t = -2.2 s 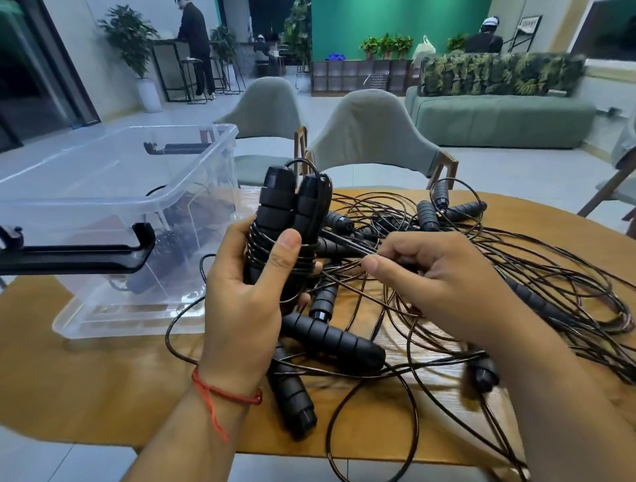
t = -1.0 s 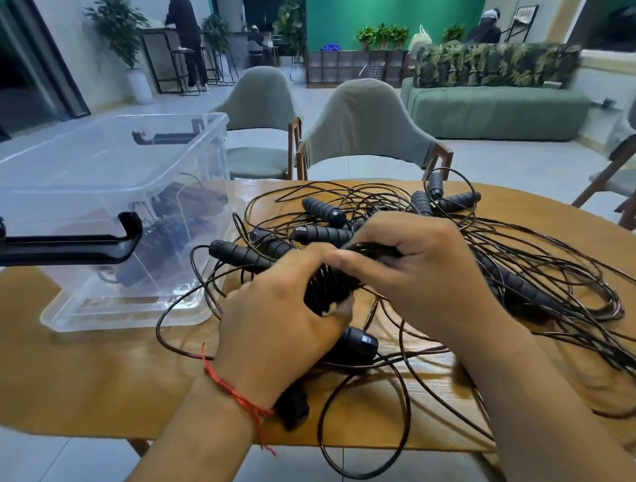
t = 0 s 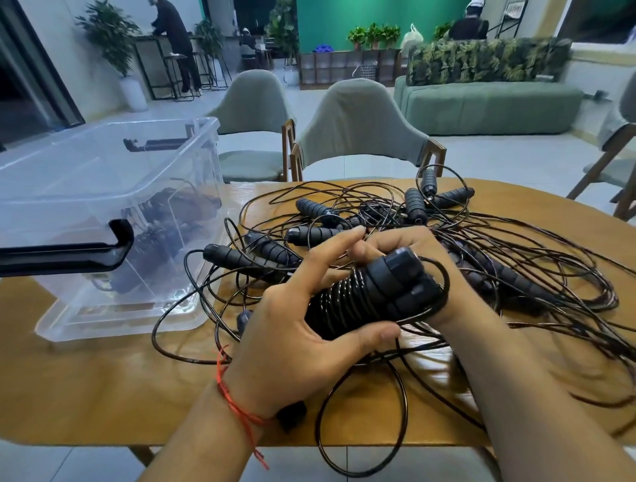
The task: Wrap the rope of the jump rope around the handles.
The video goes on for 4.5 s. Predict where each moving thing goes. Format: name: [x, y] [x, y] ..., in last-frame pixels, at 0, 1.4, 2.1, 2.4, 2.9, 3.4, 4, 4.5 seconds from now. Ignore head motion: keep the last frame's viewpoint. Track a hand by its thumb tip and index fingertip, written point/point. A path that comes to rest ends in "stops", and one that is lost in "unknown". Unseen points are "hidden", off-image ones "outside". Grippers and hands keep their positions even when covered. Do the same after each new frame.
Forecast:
black jump rope with foam handles: [360, 298] [328, 281] [353, 322] [337, 286] [295, 255] [264, 242] [308, 239] [300, 241]
left hand: [389, 327]/[358, 231] [357, 303]/[344, 242] [380, 362]/[373, 279] [368, 323]/[346, 260] [305, 245]/[306, 230] [287, 238]/[259, 205] [342, 294]/[282, 202] [333, 282]/[281, 202]
right hand: [354, 255]/[359, 278] [336, 247]/[348, 266] [360, 274]/[373, 283] [340, 258]/[359, 264] [348, 239]/[337, 262] [338, 256]/[349, 283] [325, 246]/[340, 255] [341, 233]/[315, 221]

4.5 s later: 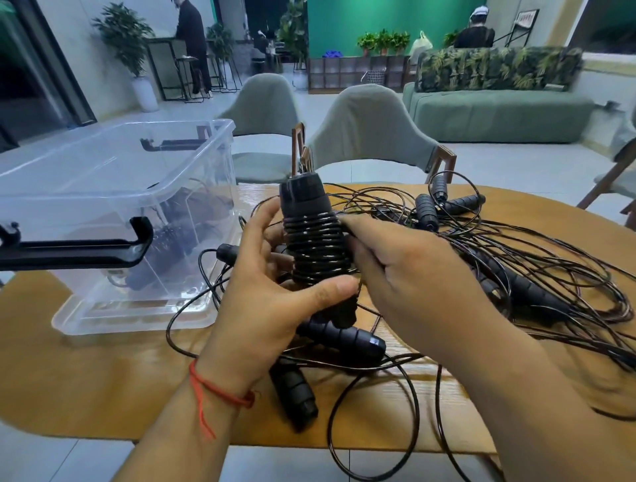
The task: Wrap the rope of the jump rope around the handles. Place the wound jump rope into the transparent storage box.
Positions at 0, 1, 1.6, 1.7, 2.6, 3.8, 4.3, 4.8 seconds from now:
black jump rope with foam handles: [317, 244] [304, 235] [323, 216] [318, 213] [103, 81] [133, 194] [137, 195] [140, 196]
left hand: [349, 285]/[298, 204] [328, 266]/[280, 196] [298, 239]/[294, 219] [290, 236]/[290, 215] [58, 223]/[43, 174] [61, 216]/[56, 193] stops
right hand: [357, 236]/[332, 224] [291, 269]/[329, 228] [323, 236]/[347, 201] [319, 234]/[341, 201] [82, 86]/[103, 47] [143, 214]/[138, 217] unknown

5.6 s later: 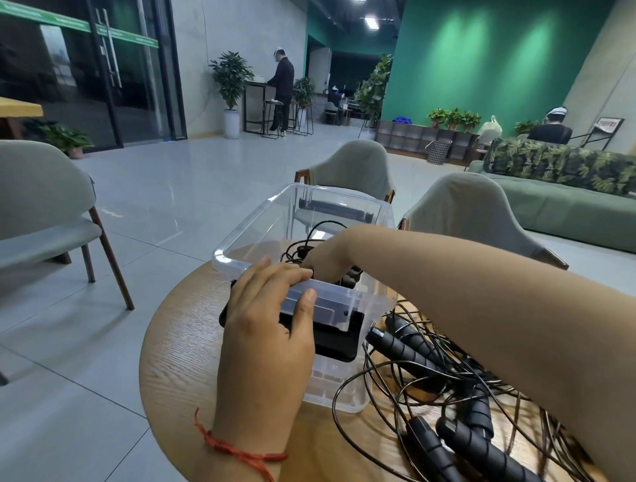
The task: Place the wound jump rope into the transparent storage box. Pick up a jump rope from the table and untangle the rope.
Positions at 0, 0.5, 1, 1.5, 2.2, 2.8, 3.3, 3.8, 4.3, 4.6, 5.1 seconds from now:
black jump rope with foam handles: [303, 257] [300, 257] [304, 258] [327, 270] stops
black jump rope with foam handles: [470, 337] [470, 337] [470, 337] [470, 337] [470, 337] [470, 337] [470, 337] [521, 359] [538, 366] [533, 365] [554, 374]
left hand: [307, 296]/[308, 275] [307, 298]/[308, 276] [312, 297]/[312, 271] [366, 310]/[368, 277] [519, 393]/[525, 361] [569, 443]/[562, 427] [588, 467]/[584, 448] outside outside [572, 409]/[581, 403] outside
right hand: [314, 283]/[316, 285] [313, 284]/[313, 283] [314, 271]/[306, 275] [349, 245]/[350, 237] outside/[634, 375] outside outside outside outside outside outside

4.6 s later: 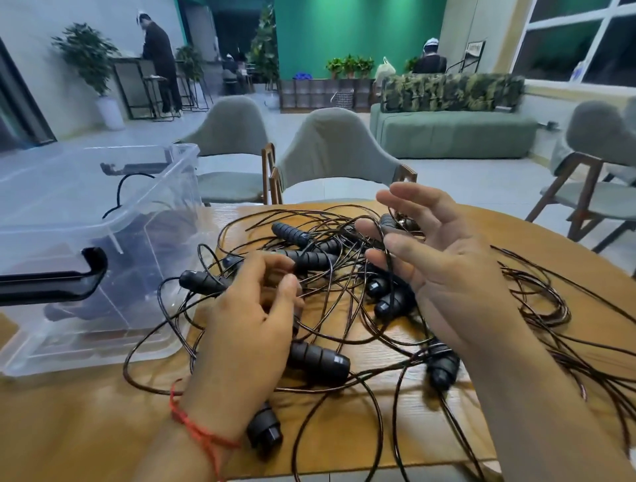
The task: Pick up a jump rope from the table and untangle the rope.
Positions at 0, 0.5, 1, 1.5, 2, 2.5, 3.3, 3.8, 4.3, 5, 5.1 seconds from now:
black jump rope with foam handles: [343, 260] [348, 261] [299, 251] [337, 257] [358, 256] [321, 248] [321, 271] [333, 276] [321, 264] [335, 260] [334, 261]
left hand: [294, 278]/[299, 270] [362, 321]/[357, 334] [276, 252]/[301, 243] [275, 295]/[280, 274] [322, 300]/[321, 285] [248, 226]/[261, 244] [249, 249]/[286, 256] [328, 291]/[343, 293] [237, 252]/[258, 247] [309, 277]/[324, 249] [320, 280]/[328, 263]
right hand: [389, 241]/[391, 193] [383, 229]/[385, 192] [265, 329]/[271, 283] [362, 232]/[339, 238] [432, 195]/[399, 208] [343, 255]/[335, 253] [337, 272]/[315, 252] [368, 292]/[347, 296] [371, 264]/[355, 228] [360, 222]/[332, 230] [375, 219]/[339, 228]

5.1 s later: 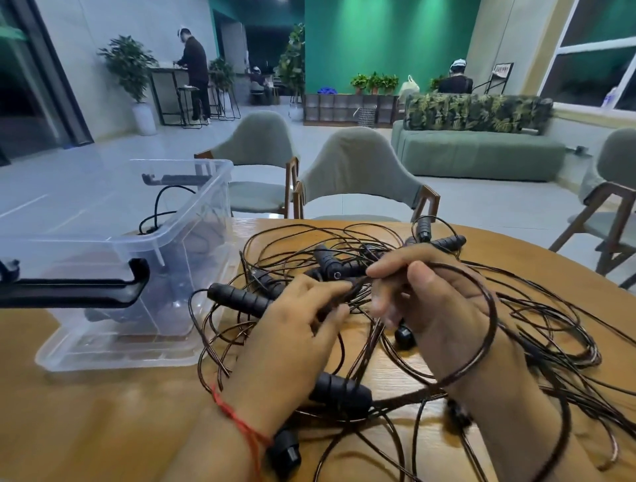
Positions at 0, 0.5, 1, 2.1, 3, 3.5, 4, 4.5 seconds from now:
black jump rope with foam handles: [358, 283] [347, 293] [348, 289] [366, 283] [339, 304] [366, 273] [375, 268] [343, 309]
left hand: [348, 306]/[356, 288] [342, 289]/[353, 275] [340, 293]/[331, 259] [297, 326]/[293, 328] [256, 229]/[296, 310] [294, 305]/[313, 277] [317, 276]/[333, 282] [271, 236]/[293, 213]
right hand: [412, 257]/[375, 263] [336, 310]/[322, 291] [341, 309]/[327, 284] [457, 240]/[449, 235] [303, 314]/[303, 301] [461, 234]/[435, 226] [490, 219]/[476, 212] [354, 296]/[332, 283]

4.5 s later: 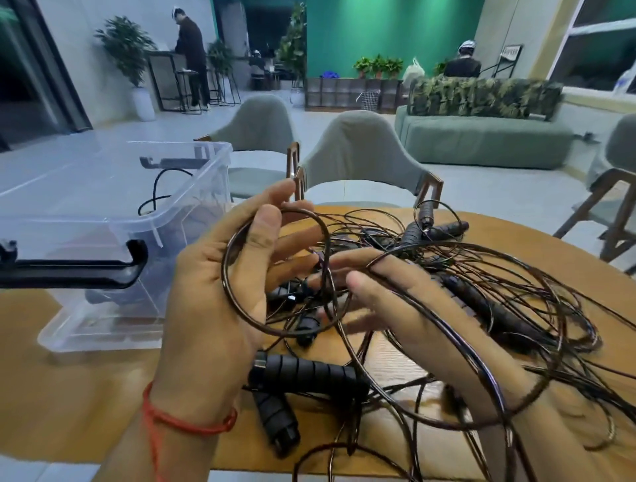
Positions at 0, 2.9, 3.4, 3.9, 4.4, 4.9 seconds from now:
black jump rope with foam handles: [343, 288] [356, 260] [350, 244] [406, 232] [325, 273] [281, 267]
right hand: [355, 276]/[332, 264] [415, 235]/[389, 239] [408, 198]/[397, 228] [402, 24]/[400, 16] [357, 180]/[348, 190] [376, 153]/[392, 149]

